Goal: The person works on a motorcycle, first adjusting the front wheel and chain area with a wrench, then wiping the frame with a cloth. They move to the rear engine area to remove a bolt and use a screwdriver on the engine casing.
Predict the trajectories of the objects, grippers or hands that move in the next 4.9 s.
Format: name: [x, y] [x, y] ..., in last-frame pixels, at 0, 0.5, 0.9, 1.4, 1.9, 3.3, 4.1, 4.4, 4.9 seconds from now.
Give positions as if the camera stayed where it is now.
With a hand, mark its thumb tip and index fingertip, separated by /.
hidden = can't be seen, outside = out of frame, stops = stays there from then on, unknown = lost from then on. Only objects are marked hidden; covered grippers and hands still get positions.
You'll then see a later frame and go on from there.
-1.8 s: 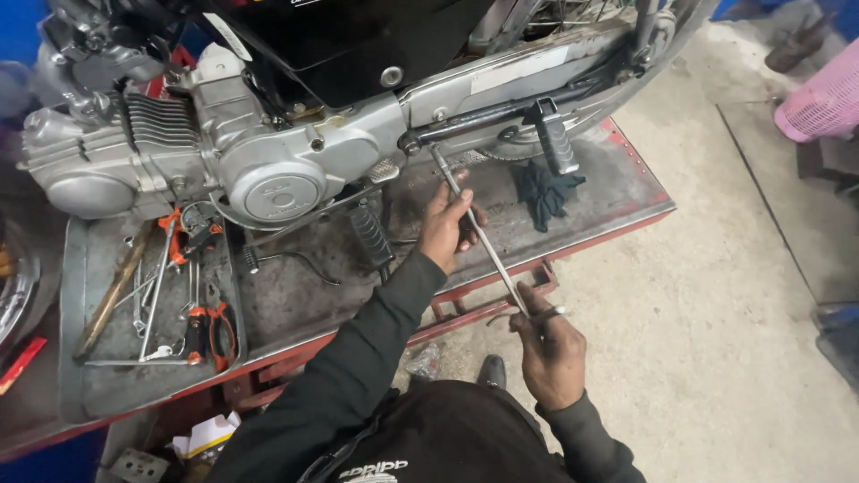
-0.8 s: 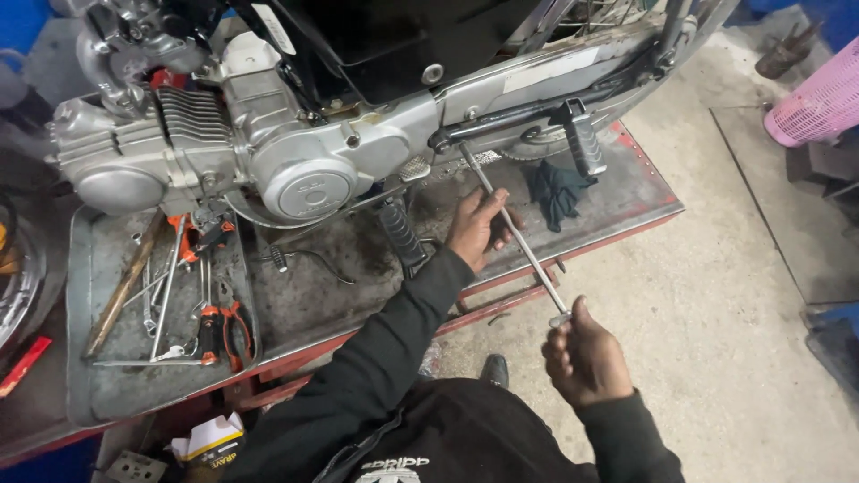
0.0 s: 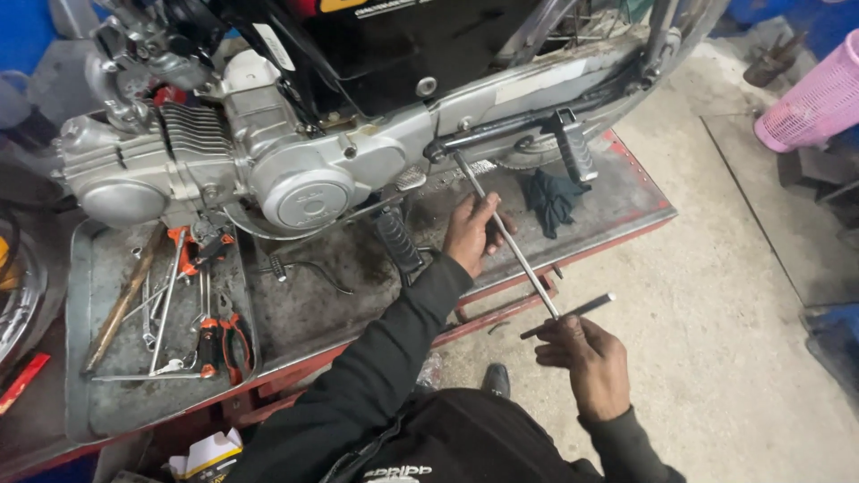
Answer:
steel T-handle socket wrench: [517, 252] [514, 256] [523, 260] [625, 215] [628, 189] [624, 194] [593, 208] stops
spoked motorcycle rear wheel: [631, 47] [631, 47] [631, 47] [631, 47] [631, 47] [631, 47] [631, 47] [612, 36] [654, 9]
left hand: [495, 198]/[495, 209] [490, 191]/[493, 198] [510, 203]/[509, 199] [608, 157]/[588, 141] [601, 142]/[585, 130] [602, 140]/[594, 135] [510, 198]/[513, 204] [595, 136]/[578, 146] [595, 136]/[589, 148]
right hand: [566, 313]/[540, 331] [561, 276]/[542, 301] [540, 304]/[541, 300] [640, 256]/[650, 226] [660, 238]/[660, 204] [652, 235]/[661, 237] [600, 174]/[595, 166] [659, 76]/[634, 90] outside

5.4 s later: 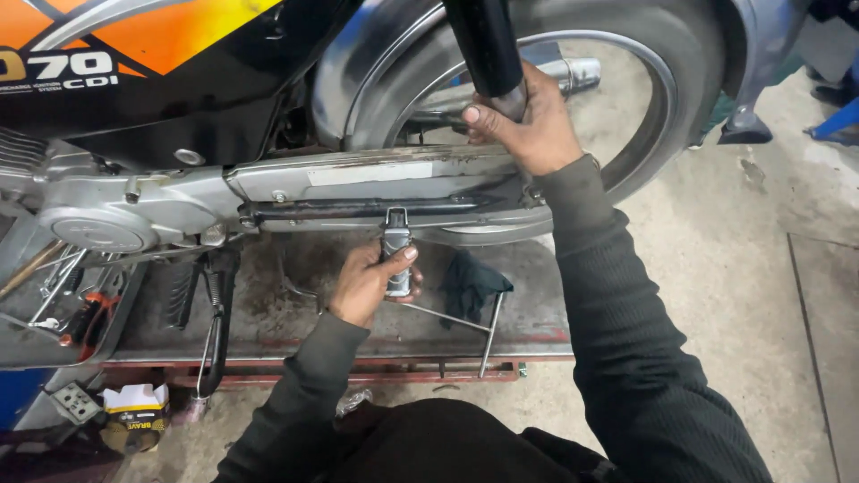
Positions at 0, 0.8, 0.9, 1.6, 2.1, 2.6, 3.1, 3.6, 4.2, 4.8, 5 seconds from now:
steel T-handle socket wrench: [454, 319] [454, 319] [454, 319] [454, 319] [454, 319] [452, 341] [468, 411] [179, 414] [42, 293] stops
dark green cloth rag: [472, 286] [472, 286] [472, 286] [472, 286] [472, 286] [486, 287] [386, 344] outside outside outside [22, 168]
left hand: [415, 251]/[413, 257] [415, 250]/[411, 254] [415, 251]/[412, 254] [418, 251]/[414, 255] [390, 251]/[423, 258] [471, 300]/[481, 278] [374, 345]/[364, 342] outside outside outside outside
right hand: [463, 114]/[482, 91] [461, 115]/[493, 104] [463, 116]/[489, 100] [470, 122]/[495, 108] [495, 298]/[494, 286] [477, 353]/[476, 343] [517, 455]/[516, 453] [238, 424]/[236, 415] outside/[43, 369] outside [41, 206]/[27, 168]

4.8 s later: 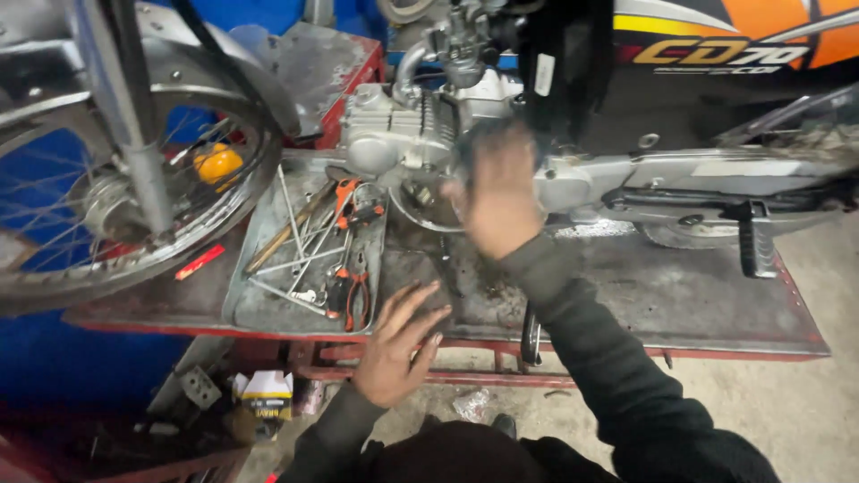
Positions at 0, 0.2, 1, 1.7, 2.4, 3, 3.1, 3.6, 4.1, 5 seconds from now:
dark green cloth rag: [490, 145] [492, 137] [595, 177] [692, 160] [807, 224] outside outside [858, 180] [792, 119] [777, 117]
ribbed folding passenger footpeg: [756, 246] [756, 246] [756, 246] [756, 246] [756, 246] [751, 225] [749, 224] [744, 223] [741, 226] [736, 233]
left hand: [435, 334]/[449, 309] [443, 342]/[457, 324] [511, 362]/[521, 356] [749, 352]/[761, 347] [858, 318]/outside [784, 284]/[779, 269] [785, 285]/[779, 270] [775, 285]/[773, 270] [781, 283]/[760, 282] [769, 289]/[768, 276]
right hand: [456, 179]/[486, 137] [460, 173]/[458, 139] [591, 210]/[599, 170] [678, 217]/[681, 167] [833, 235]/[837, 210] outside outside [856, 182]/outside [762, 161]/[755, 131] [763, 153]/[745, 146]

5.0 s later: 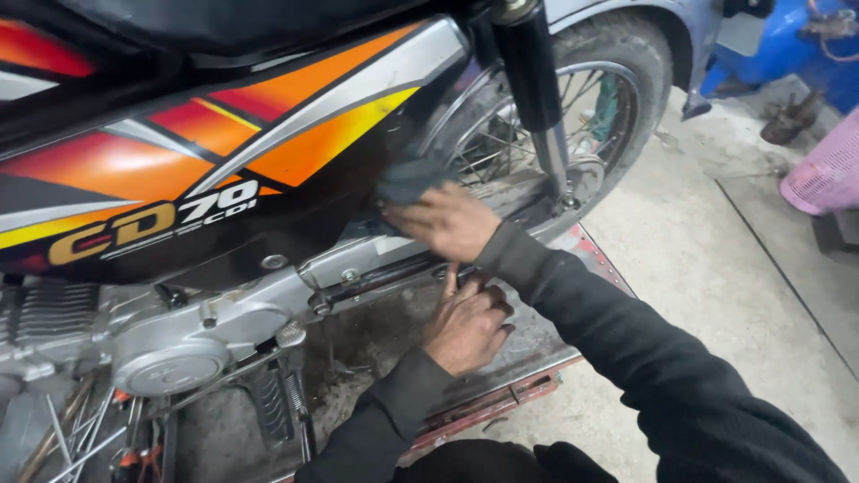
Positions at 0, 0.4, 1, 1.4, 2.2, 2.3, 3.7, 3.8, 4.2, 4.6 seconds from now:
dark green cloth rag: [409, 181] [526, 50] [629, 52] [655, 11] [666, 132] [640, 131] [561, 232] [570, 218] [617, 163] [611, 193]
spoked motorcycle rear wheel: [544, 145] [544, 145] [544, 145] [544, 145] [509, 158] [513, 159] [483, 163] [486, 162] [510, 158] [517, 158]
left hand: [511, 331]/[508, 316] [514, 325]/[511, 321] [535, 306]/[527, 305] [521, 300]/[512, 300] [518, 294]/[509, 296] [519, 295]/[510, 297] [523, 301]/[515, 304] stops
right hand: [402, 226]/[396, 218] [544, 54]/[563, 10] [634, 69]/[657, 31] [686, 55]/[677, 23] [692, 137]/[694, 115] [674, 137]/[674, 119] [571, 232]/[563, 225] [585, 220]/[580, 215] [633, 170]/[634, 172] [636, 194]/[640, 186]

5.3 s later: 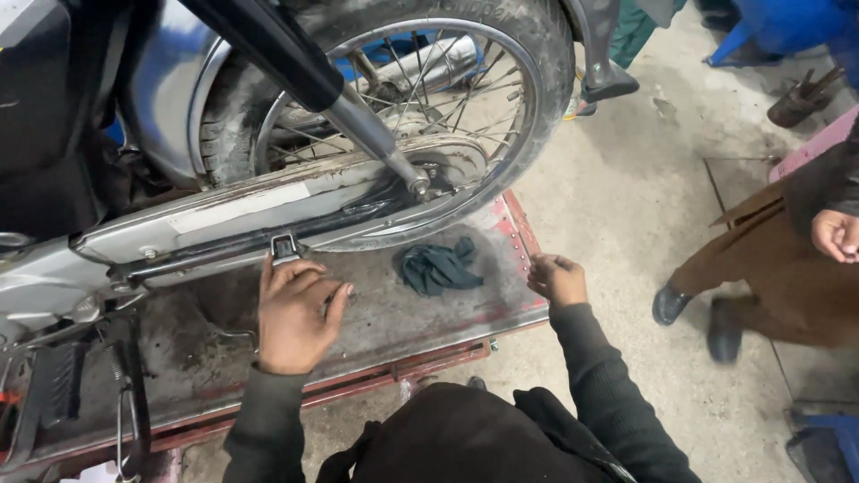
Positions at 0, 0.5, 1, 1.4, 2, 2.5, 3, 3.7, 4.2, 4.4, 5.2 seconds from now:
ribbed folding passenger footpeg: [285, 254] [290, 291] [290, 291] [290, 291] hidden hidden hidden hidden hidden hidden hidden
small dark metal bolt: hidden [746, 288] [746, 288] [746, 288] [759, 226] [715, 109] outside outside outside outside outside
left hand: [349, 287]/[340, 295] [448, 331]/[455, 329] [541, 319]/[534, 320] [624, 293]/[613, 292] [623, 201]/[611, 208] [603, 151]/[598, 156] outside outside outside [217, 139]/[218, 148] [13, 90]/[11, 91]
right hand: [535, 260]/[533, 261] [674, 339]/[651, 336] [793, 313]/[753, 297] [730, 291]/[741, 291] [729, 248]/[720, 247] [692, 142]/[686, 147] outside outside [169, 27]/[169, 31] [102, 29]/[102, 34] [18, 101]/[3, 104]

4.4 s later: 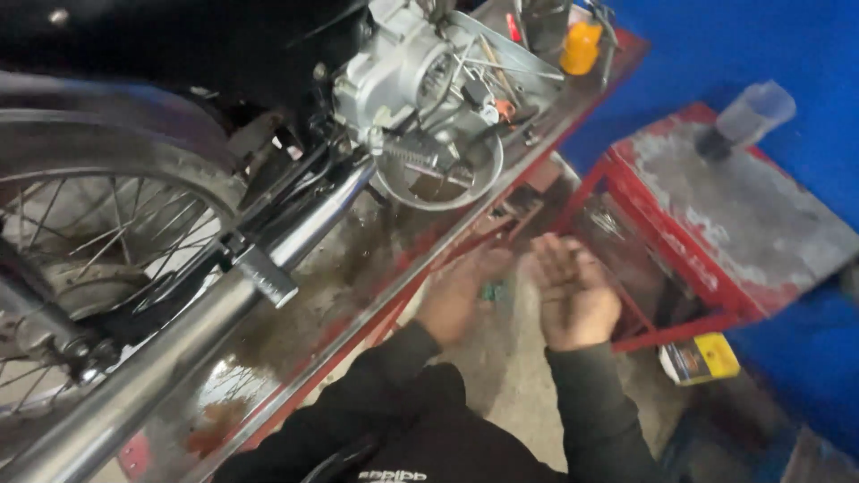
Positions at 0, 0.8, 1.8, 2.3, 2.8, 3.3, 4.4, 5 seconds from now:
small dark metal bolt: [402, 369] [525, 102] [504, 63] [448, 71] [439, 75] [440, 74] stops
left hand: [460, 298]/[451, 290] [511, 123]/[508, 120] [479, 143]/[471, 138] [470, 157]/[465, 150] [468, 159]/[464, 150] [433, 94]/[414, 90] [424, 81]/[401, 81] [422, 81]/[396, 80]
right hand: [569, 258]/[560, 251] [515, 128]/[514, 114] [481, 92]/[484, 75] [434, 87]/[442, 76] [429, 86]/[436, 81] [433, 82]/[435, 77] [432, 77]/[434, 84] [431, 79]/[447, 89]

